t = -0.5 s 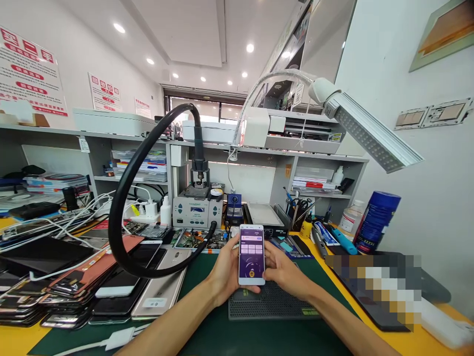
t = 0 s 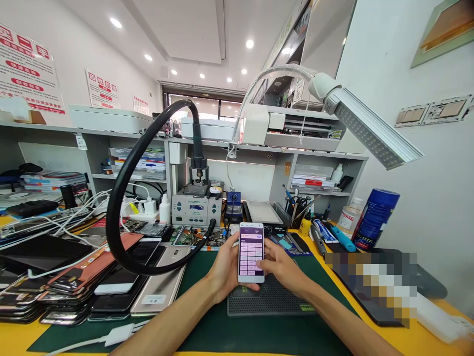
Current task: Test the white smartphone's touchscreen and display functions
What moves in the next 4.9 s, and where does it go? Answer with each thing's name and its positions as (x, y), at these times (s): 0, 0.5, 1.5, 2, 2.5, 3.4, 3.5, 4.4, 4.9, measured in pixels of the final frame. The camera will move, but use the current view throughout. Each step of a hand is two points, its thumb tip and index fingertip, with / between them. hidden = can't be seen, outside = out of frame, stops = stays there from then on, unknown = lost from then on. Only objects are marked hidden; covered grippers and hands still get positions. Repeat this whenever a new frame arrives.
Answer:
right hand: (256, 262)/(249, 241) (256, 254)/(249, 240) (258, 252)/(250, 242) (253, 261)/(250, 243) (255, 264)/(250, 244) (255, 256)/(250, 241) (254, 252)/(250, 241) (251, 256)/(250, 243) (254, 245)/(250, 247)

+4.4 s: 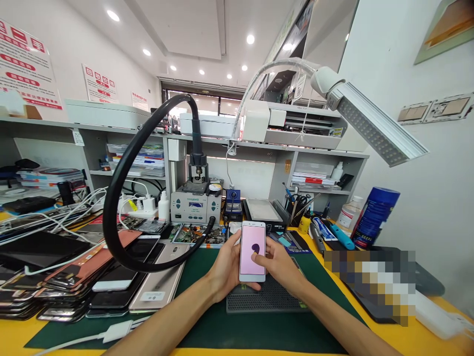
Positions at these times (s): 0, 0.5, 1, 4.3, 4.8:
white smartphone: (253, 252) (255, 253) (252, 250) (269, 254) (272, 255)
right hand: (251, 253)/(250, 240) (254, 242)/(249, 244) (258, 240)/(251, 241) (266, 239)/(268, 241) (268, 240)/(269, 241)

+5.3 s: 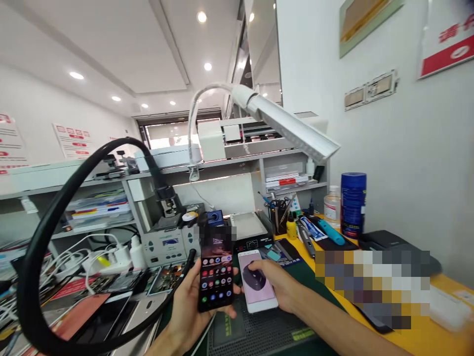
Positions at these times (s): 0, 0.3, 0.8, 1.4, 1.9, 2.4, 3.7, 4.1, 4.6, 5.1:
white smartphone: (256, 280) (256, 280) (256, 278) (256, 280) (256, 280) (256, 279) (255, 279) (253, 279) (250, 274) (246, 283)
black smartphone: (216, 269) (220, 274) (219, 279) (216, 277) (144, 311) outside (128, 328) (120, 335) stops
left hand: (206, 261)/(231, 264) (207, 262)/(233, 264) (212, 272)/(233, 274) (203, 266)/(226, 265) unknown

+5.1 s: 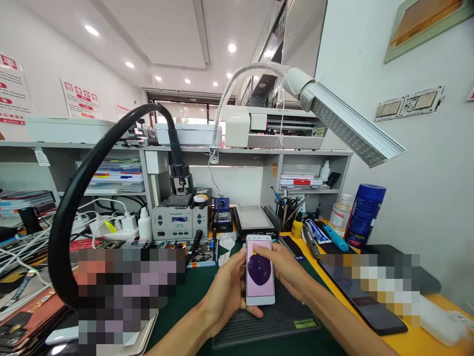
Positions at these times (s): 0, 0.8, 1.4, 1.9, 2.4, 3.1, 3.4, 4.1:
white smartphone: (260, 270) (251, 259) (265, 259) stops
black smartphone: (135, 295) (135, 295) (135, 295) (142, 294) (141, 290) (130, 287) (101, 301) (113, 283)
left hand: (242, 247)/(263, 252) (225, 237)/(254, 244) (246, 286)/(242, 282) (108, 348)/(102, 320) (115, 334)/(99, 311) (108, 329)/(88, 298) (93, 333)/(53, 313) (113, 307)/(117, 276)
right hand: (254, 244)/(249, 249) (252, 275)/(243, 247) (259, 244)/(252, 251) stops

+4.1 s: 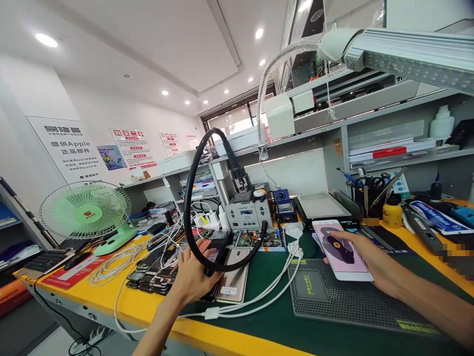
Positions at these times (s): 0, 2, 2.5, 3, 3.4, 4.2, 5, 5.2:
black smartphone: (215, 255) (208, 268) (207, 264) (207, 264) (207, 264) (210, 261) (214, 254) (216, 249)
left hand: (218, 269)/(216, 250) (205, 293)/(204, 254) (189, 305)/(191, 281) (197, 291)/(198, 274) (182, 279)/(195, 277) (208, 254)/(208, 249) (224, 248)/(216, 237) unknown

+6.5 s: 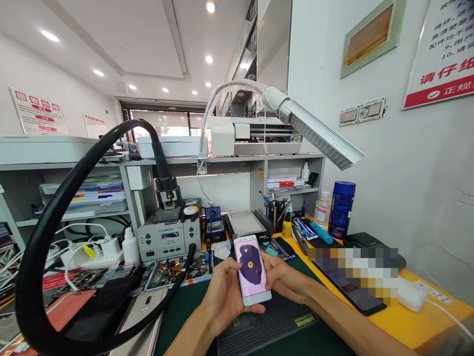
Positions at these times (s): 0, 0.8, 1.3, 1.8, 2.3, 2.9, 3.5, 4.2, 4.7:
left hand: (244, 260)/(260, 263) (233, 243)/(257, 257) (232, 241)/(257, 252) (234, 242)/(258, 252) stops
right hand: (269, 289)/(247, 258) (263, 297)/(242, 255) (256, 273)/(243, 256) (254, 265)/(244, 255) (258, 276)/(243, 257) (254, 271)/(242, 254) (253, 283)/(243, 259) (253, 283)/(243, 260) (253, 275)/(244, 260)

